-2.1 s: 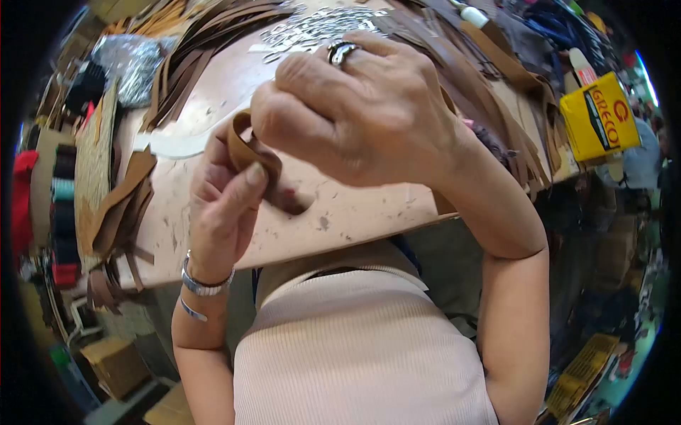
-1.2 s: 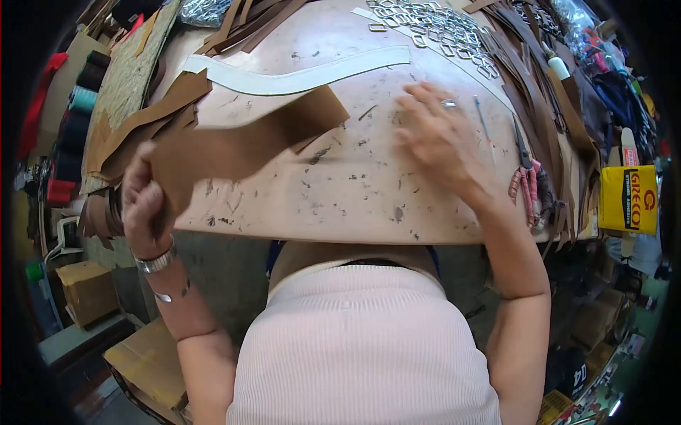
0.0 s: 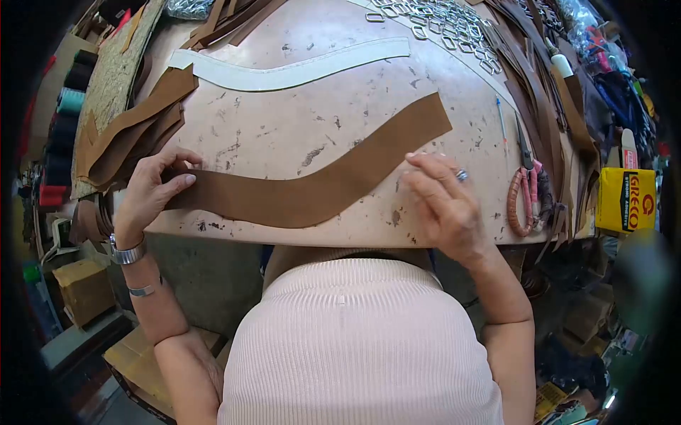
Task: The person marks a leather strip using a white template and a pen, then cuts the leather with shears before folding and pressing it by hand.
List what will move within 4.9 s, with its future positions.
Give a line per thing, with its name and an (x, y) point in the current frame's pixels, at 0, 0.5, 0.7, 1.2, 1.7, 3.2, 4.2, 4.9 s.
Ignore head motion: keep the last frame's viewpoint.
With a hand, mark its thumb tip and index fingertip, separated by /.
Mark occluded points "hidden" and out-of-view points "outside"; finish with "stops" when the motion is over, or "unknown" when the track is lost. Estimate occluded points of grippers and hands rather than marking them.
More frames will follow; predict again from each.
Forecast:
curved brown leather strip: (314, 200) (323, 186) (330, 187) stops
curved white template: (282, 78) (282, 78) (292, 75) (321, 87) (342, 179) (317, 193) (333, 188) (330, 188)
thin blue-tipped pen: (502, 124) (502, 124) (504, 126) (508, 130) (513, 134) (468, 132) (485, 136) (477, 135)
left hand: (192, 180)/(196, 165) (216, 144)/(221, 125) (267, 99)/(273, 67) (306, 103)/(331, 68) (330, 194)/(351, 160) (206, 189)/(183, 168) (201, 185)/(183, 165) (203, 187)/(187, 170)
right hand: (421, 193)/(411, 173) (444, 144)/(444, 123) (428, 144)/(428, 128) (502, 120)/(500, 107) (491, 119)/(497, 100) (458, 128)/(450, 111) (464, 134)/(462, 115) (460, 136)/(459, 116)

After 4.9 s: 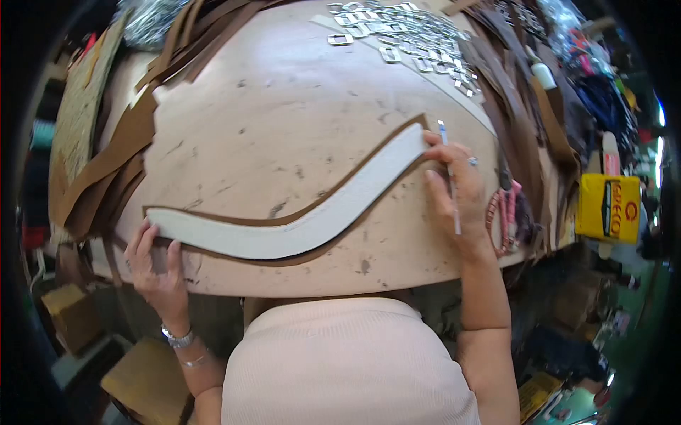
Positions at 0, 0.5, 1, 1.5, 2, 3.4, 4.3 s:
curved white template: (298, 236) (277, 238) (276, 237) (301, 235) (312, 233) (274, 238) (310, 233)

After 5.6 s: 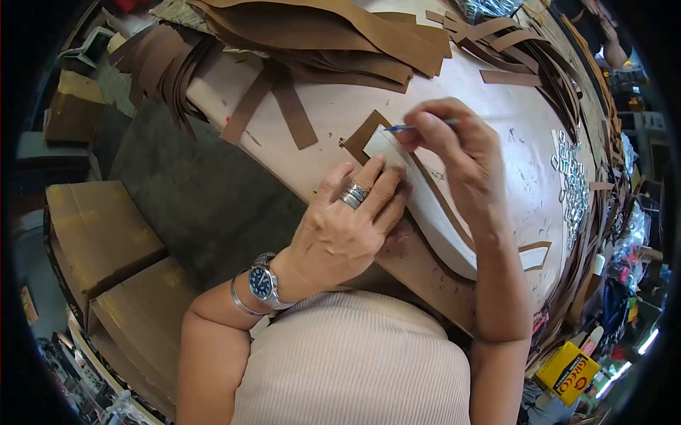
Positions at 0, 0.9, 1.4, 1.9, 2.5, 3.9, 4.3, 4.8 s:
thin blue-tipped pen: (431, 124) (465, 214) (447, 224) (437, 222) (517, 298) (521, 286) (513, 283) (526, 281)
left hand: (393, 232)/(405, 190) (349, 189)/(388, 147) (343, 187)/(386, 144) (346, 188)/(390, 151) (376, 193)/(407, 182) (437, 275)/(461, 265) stops
right hand: (423, 115)/(409, 115) (422, 195)/(422, 187) (407, 198)/(408, 193) (402, 197)/(403, 192) (496, 281)/(500, 273) (504, 264)/(502, 260) (494, 262)/(493, 260) (511, 255)/(510, 253)

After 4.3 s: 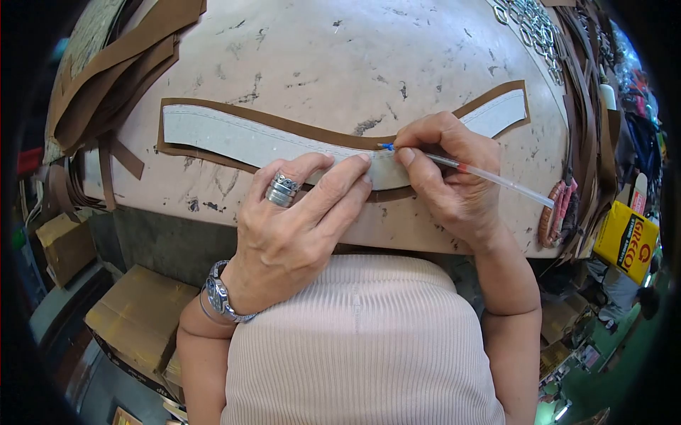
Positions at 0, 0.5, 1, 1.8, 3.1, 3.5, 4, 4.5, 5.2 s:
curved brown leather strip: (383, 195) (383, 195) (383, 195) (383, 195) (383, 195) (383, 195) (378, 153) (394, 143) (374, 140)
curved white template: (381, 171) (381, 171) (381, 171) (381, 171) (381, 171) (431, 119) (382, 60) (350, 65) (350, 65)
thin blue-tipped pen: (465, 168) (486, 154) (569, 130) (558, 152) (557, 123) (574, 125) (554, 135) (560, 143) (560, 137)
left hand: (338, 210)/(353, 181) (335, 206)/(353, 180) (399, 183)/(447, 157) (482, 133)/(510, 112) (490, 131)/(508, 121) (464, 168)/(497, 127) (438, 72)/(471, 32) (431, 169)/(443, 115) (381, 141)/(384, 116)
right hand: (411, 149)/(405, 147) (432, 124)/(428, 122) (543, 103)/(537, 98) (538, 136)/(537, 134) (544, 101)/(543, 99) (559, 96)/(547, 91) (546, 97)/(545, 90) (540, 128)/(554, 112) (550, 128)/(565, 112)

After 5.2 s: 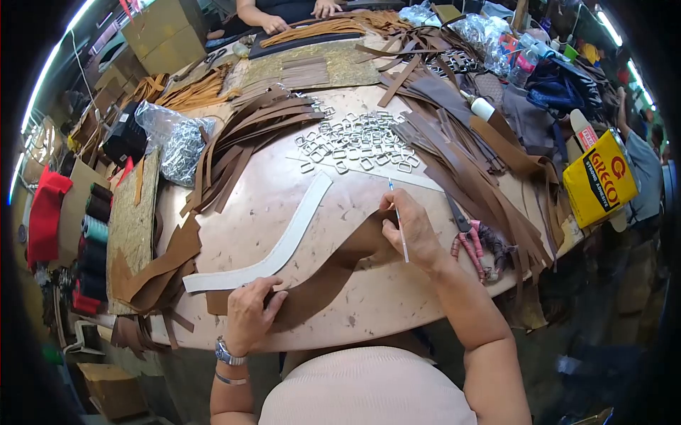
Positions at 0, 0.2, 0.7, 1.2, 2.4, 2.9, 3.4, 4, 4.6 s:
curved brown leather strip: (321, 289) (321, 295) (320, 294) (309, 300) (325, 289) (323, 291) (292, 296) (304, 296) (287, 309)
thin blue-tipped pen: (399, 221) (396, 224) (398, 224) (408, 207) (405, 211) (410, 212) (404, 214) (409, 202) (331, 235)
left hand: (283, 295)/(278, 284) (282, 295)/(277, 289) (252, 300)/(242, 294) (209, 310)/(201, 283) (215, 303)/(209, 283) (218, 302)/(216, 292) (204, 311)/(193, 302) (192, 323)/(192, 304) (274, 265)/(272, 254)
right hand: (389, 222)/(387, 205) (388, 223)/(384, 205) (392, 218)/(384, 200) (390, 208)/(386, 192) (399, 197)/(394, 189) (400, 201)/(398, 189) (385, 212)/(384, 199) (388, 205)/(390, 193) (300, 232)/(293, 216)

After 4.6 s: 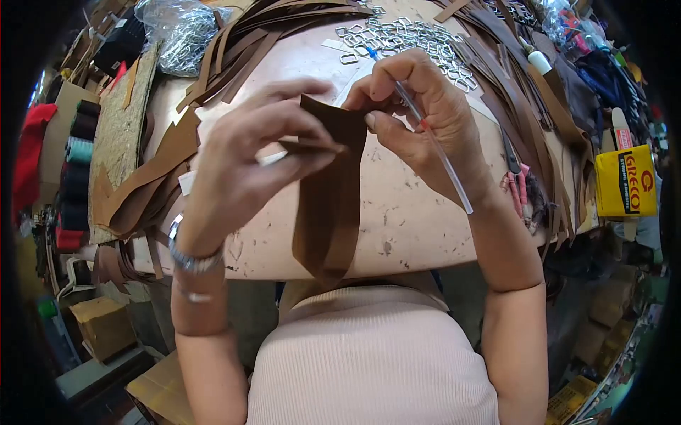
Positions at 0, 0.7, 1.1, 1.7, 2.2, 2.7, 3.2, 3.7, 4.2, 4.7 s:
curved brown leather strip: (328, 228) (338, 193) (348, 187) (345, 188) (341, 186) (343, 190) (341, 188) (340, 191) (327, 197) (111, 188)
thin blue-tipped pen: (424, 125) (385, 130) (385, 130) (385, 130) (385, 130) (385, 130) (385, 130) (385, 130) (385, 130) hidden
left hand: (321, 160)/(322, 142) (333, 123)/(319, 101) (316, 124)/(311, 110) (312, 138)/(303, 134) (311, 137)/(298, 136) (320, 138)/(286, 116) (315, 143)/(297, 127) (306, 140)/(294, 134) (276, 167)/(257, 154) (63, 238)/(60, 227)
right hand: (370, 116)/(373, 87) (390, 160)/(389, 147) (360, 195)/(365, 194) (365, 203)/(378, 204) (363, 205)/(375, 204) (365, 206)/(378, 206) (362, 208)/(375, 206) (363, 212)/(375, 209) (368, 201)/(361, 191) (184, 111)/(178, 68)

